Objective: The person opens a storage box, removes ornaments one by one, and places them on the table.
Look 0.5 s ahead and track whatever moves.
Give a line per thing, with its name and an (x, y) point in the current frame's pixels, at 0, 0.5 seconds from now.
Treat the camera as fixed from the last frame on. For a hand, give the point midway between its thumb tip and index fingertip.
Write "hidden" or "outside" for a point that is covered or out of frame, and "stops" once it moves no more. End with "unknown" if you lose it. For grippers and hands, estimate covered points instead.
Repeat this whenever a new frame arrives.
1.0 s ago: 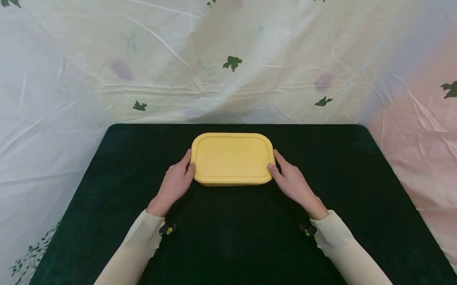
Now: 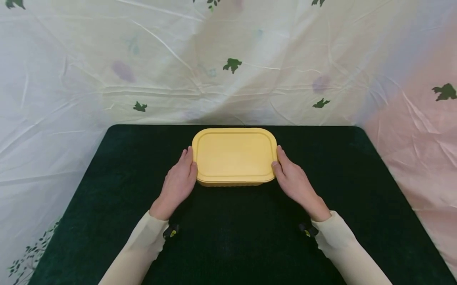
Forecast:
yellow plastic lid: (234, 155) (248, 153)
left hand: (195, 153) (208, 152)
right hand: (275, 152) (292, 151)

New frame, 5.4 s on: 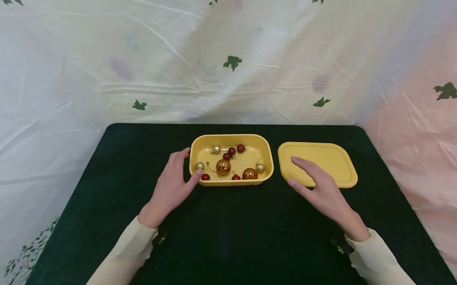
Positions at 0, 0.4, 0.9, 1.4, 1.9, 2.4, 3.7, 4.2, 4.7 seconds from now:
large copper-gold ball ornament: (223, 167) (223, 167) (223, 167) (223, 167) (221, 167) (222, 167) (241, 175) (253, 188) (261, 198)
right hand: (291, 169) (261, 168) (233, 162) (221, 163) (219, 166) (220, 166) (242, 175) (253, 190) (262, 199)

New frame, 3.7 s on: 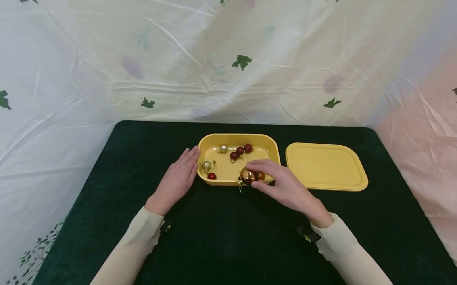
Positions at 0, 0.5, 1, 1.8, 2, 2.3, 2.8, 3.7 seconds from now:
large copper-gold ball ornament: (249, 176) (260, 189) (268, 200) (273, 203) stops
right hand: (249, 175) (261, 191) (269, 200) (272, 202) (271, 202) (273, 202) (279, 186) (260, 166)

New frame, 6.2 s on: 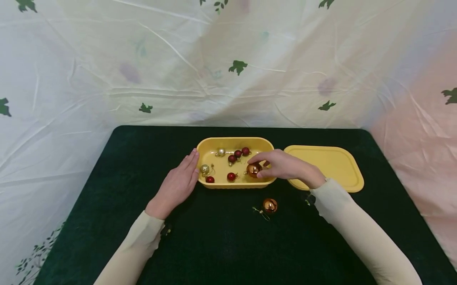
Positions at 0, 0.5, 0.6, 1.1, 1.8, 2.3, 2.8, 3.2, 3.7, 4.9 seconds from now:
large copper-gold ball ornament: (254, 169) (257, 166) (259, 166) (270, 168) (288, 182) (294, 191) (298, 200) (296, 202) (293, 203) (289, 204)
right hand: (254, 169) (257, 166) (258, 166) (271, 167) (290, 182) (295, 190) (299, 200) (298, 202) (294, 202) (291, 200)

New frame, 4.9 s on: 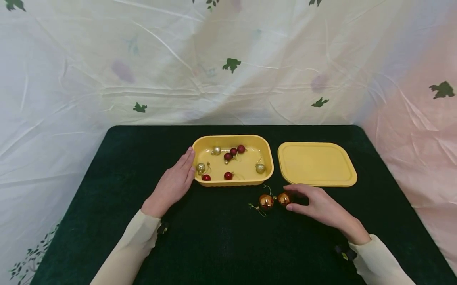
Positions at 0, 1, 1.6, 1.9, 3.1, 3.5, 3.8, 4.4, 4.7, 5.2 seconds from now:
small shiny red ball ornament: (228, 176) (228, 176) (228, 176) (228, 176) (229, 170) (233, 165) (237, 164) (253, 163) (267, 165) (291, 169)
right hand: (286, 196) (245, 163) (228, 167) (226, 171) (227, 170) (232, 164) (236, 163) (253, 163) (266, 164) (292, 168)

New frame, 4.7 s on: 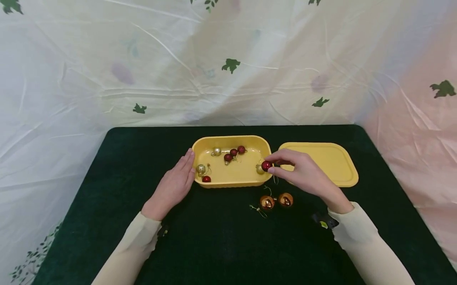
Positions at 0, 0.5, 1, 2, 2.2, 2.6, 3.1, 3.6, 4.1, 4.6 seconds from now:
small shiny red ball ornament: (267, 165) (291, 169) (303, 183) (301, 195) (300, 195) (299, 197) (298, 198) (298, 198) hidden hidden
right hand: (267, 165) (293, 169) (305, 182) (299, 195) (299, 196) (299, 197) (306, 187) (281, 177) (244, 170) (217, 171)

